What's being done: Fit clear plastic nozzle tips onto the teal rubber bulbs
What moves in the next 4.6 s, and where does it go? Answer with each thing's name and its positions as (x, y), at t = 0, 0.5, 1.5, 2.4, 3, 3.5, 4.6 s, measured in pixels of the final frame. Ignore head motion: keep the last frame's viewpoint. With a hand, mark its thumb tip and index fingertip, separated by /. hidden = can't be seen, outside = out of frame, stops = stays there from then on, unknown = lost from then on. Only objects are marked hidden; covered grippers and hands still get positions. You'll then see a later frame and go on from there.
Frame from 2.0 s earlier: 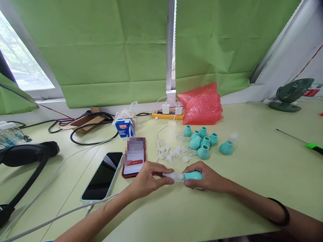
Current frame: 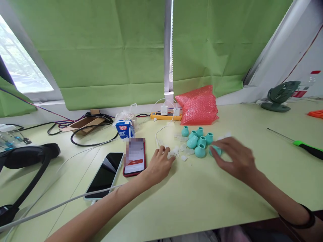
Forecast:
left hand: (169, 162)/(174, 160) (171, 163)/(172, 163) (173, 180)/(175, 185) (173, 178)/(176, 179) (171, 170)/(174, 171) (168, 172)/(169, 174) (172, 175)/(174, 174)
right hand: (212, 150)/(209, 145) (178, 159)/(175, 150) (166, 160)/(165, 157) (166, 157)/(162, 152) (177, 172)/(173, 169) (178, 173)/(175, 171) (176, 180)/(172, 172)

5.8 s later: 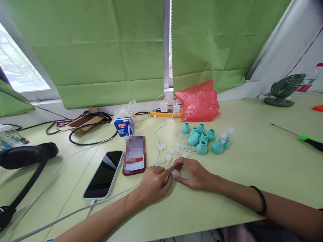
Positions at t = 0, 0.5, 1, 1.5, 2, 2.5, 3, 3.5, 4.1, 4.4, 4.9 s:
small translucent valve cap: hidden hidden hidden hidden hidden hidden hidden (170, 171) (174, 175) stops
left hand: (171, 176)/(176, 169) (170, 176)/(175, 171) (170, 176)/(175, 172) (170, 175)/(175, 171) (170, 176)/(175, 172) (170, 175)/(175, 171) (170, 175)/(174, 172) (170, 174)/(171, 168) (176, 179)/(174, 172) stops

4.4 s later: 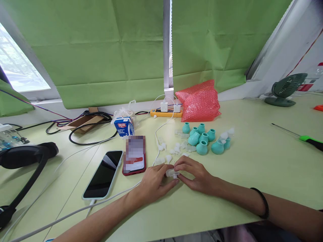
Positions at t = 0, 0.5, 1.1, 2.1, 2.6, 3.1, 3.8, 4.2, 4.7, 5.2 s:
teal rubber bulb: (202, 148) (202, 148) (202, 148) (202, 148) (202, 148) (202, 148) (202, 148) (202, 148) (200, 148) (177, 173)
clear plastic nozzle tube: (172, 173) (172, 173) (171, 174) (173, 171) (174, 173) (172, 175) (171, 174) (172, 170) (169, 171) (166, 163)
small translucent valve cap: (175, 176) (174, 175) (175, 176) (176, 171) (176, 173) (178, 179) (175, 176) (173, 172) (171, 166) (168, 160)
left hand: (177, 180)/(175, 170) (175, 179)/(176, 170) (177, 180)/(175, 171) (173, 173)/(170, 177) (174, 174)/(168, 181) (176, 180)/(170, 181) (173, 177)/(171, 175) (171, 175)/(171, 168) (168, 174)/(170, 170) (164, 168)/(166, 160)
right hand: (179, 175)/(175, 173) (179, 175)/(175, 175) (179, 174)/(175, 173) (179, 174)/(175, 170) (177, 174)/(171, 173) (176, 182)/(174, 174) (182, 175)/(177, 167) (196, 143)/(195, 139) (202, 146)/(196, 146) (187, 168)/(184, 172)

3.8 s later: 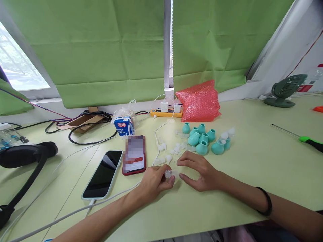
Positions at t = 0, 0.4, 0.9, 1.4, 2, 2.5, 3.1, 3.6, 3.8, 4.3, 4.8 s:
teal rubber bulb: (202, 148) (202, 148) (200, 148) (177, 173) (173, 185) (166, 171) (162, 172) (164, 175) (164, 178) (169, 185) (179, 193)
clear plastic nozzle tube: (172, 174) (172, 170) (169, 171) (166, 163) (173, 170) (180, 166) (177, 169) (177, 172) (177, 174) (180, 181) (190, 187)
small translucent valve cap: (176, 176) (174, 172) (171, 166) (168, 160) (175, 165) (182, 170) (179, 173) hidden hidden hidden (191, 193)
left hand: (173, 177)/(171, 175) (171, 175)/(171, 168) (168, 174)/(170, 170) (165, 168)/(166, 160) (173, 172)/(176, 169) (169, 177)/(171, 164) (175, 175)/(173, 167) (176, 178)/(174, 169) (175, 180)/(174, 170) (175, 187)/(176, 178) (187, 198)/(189, 188)
right hand: (182, 175)/(177, 167) (196, 143)/(195, 139) (202, 146)/(196, 146) (188, 168)/(185, 172) (181, 178)/(177, 169) (183, 173)/(182, 170) (179, 175)/(180, 176) (178, 174)/(182, 181) (179, 175)/(183, 183) (183, 180)/(185, 187) (175, 168)/(181, 184)

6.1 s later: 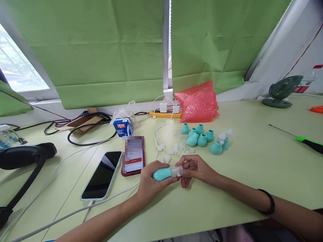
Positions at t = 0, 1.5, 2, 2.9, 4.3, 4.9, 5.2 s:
teal rubber bulb: (162, 174) (167, 181) (165, 179) (162, 175) (163, 179) (163, 181) (163, 178)
translucent white cone tip: (184, 156) (184, 156) (183, 159) (180, 165) (182, 173) (181, 174) (182, 171)
left hand: (177, 179)/(170, 169) (174, 182)/(173, 175) (176, 180)/(174, 171) (172, 177)/(172, 172) (173, 180)/(173, 175) (174, 180)/(173, 179) (173, 178)/(172, 172)
right hand: (180, 173)/(179, 169) (180, 181)/(183, 176) (180, 169)/(177, 166) (182, 169)/(182, 165) (184, 180)/(178, 174) (182, 181)/(178, 177) (182, 178)/(176, 169)

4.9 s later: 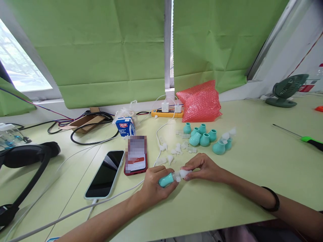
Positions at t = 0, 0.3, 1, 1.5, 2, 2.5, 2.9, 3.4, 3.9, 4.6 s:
teal rubber bulb: (166, 180) (166, 177) (165, 177) (177, 133) (167, 134) stops
clear plastic nozzle tube: (177, 176) (177, 172) (176, 172) (183, 123) (168, 126) stops
translucent white cone tip: (185, 173) (185, 170) (184, 169) (186, 117) (169, 121) stops
clear plastic nozzle tube: (192, 151) (192, 151) (192, 151) (192, 151) (192, 151) (192, 150) (191, 150) (180, 166) (178, 169) (180, 177)
left hand: (177, 180)/(176, 178) (176, 178)/(175, 171) (176, 177)/(175, 172) (165, 165)/(167, 159) (169, 174)/(176, 172) (170, 175)/(177, 175) (171, 175)/(177, 176) (172, 173)/(175, 165) (175, 177)/(178, 170) (169, 175)/(175, 166)
right hand: (185, 181)/(181, 176) (186, 178)/(179, 169) (185, 176)/(179, 169) (186, 113)/(185, 120) (166, 122)/(168, 124) (185, 150)/(182, 148) (193, 152)/(187, 148) (183, 170)/(177, 164) (181, 169)/(177, 168) (178, 168)/(173, 163)

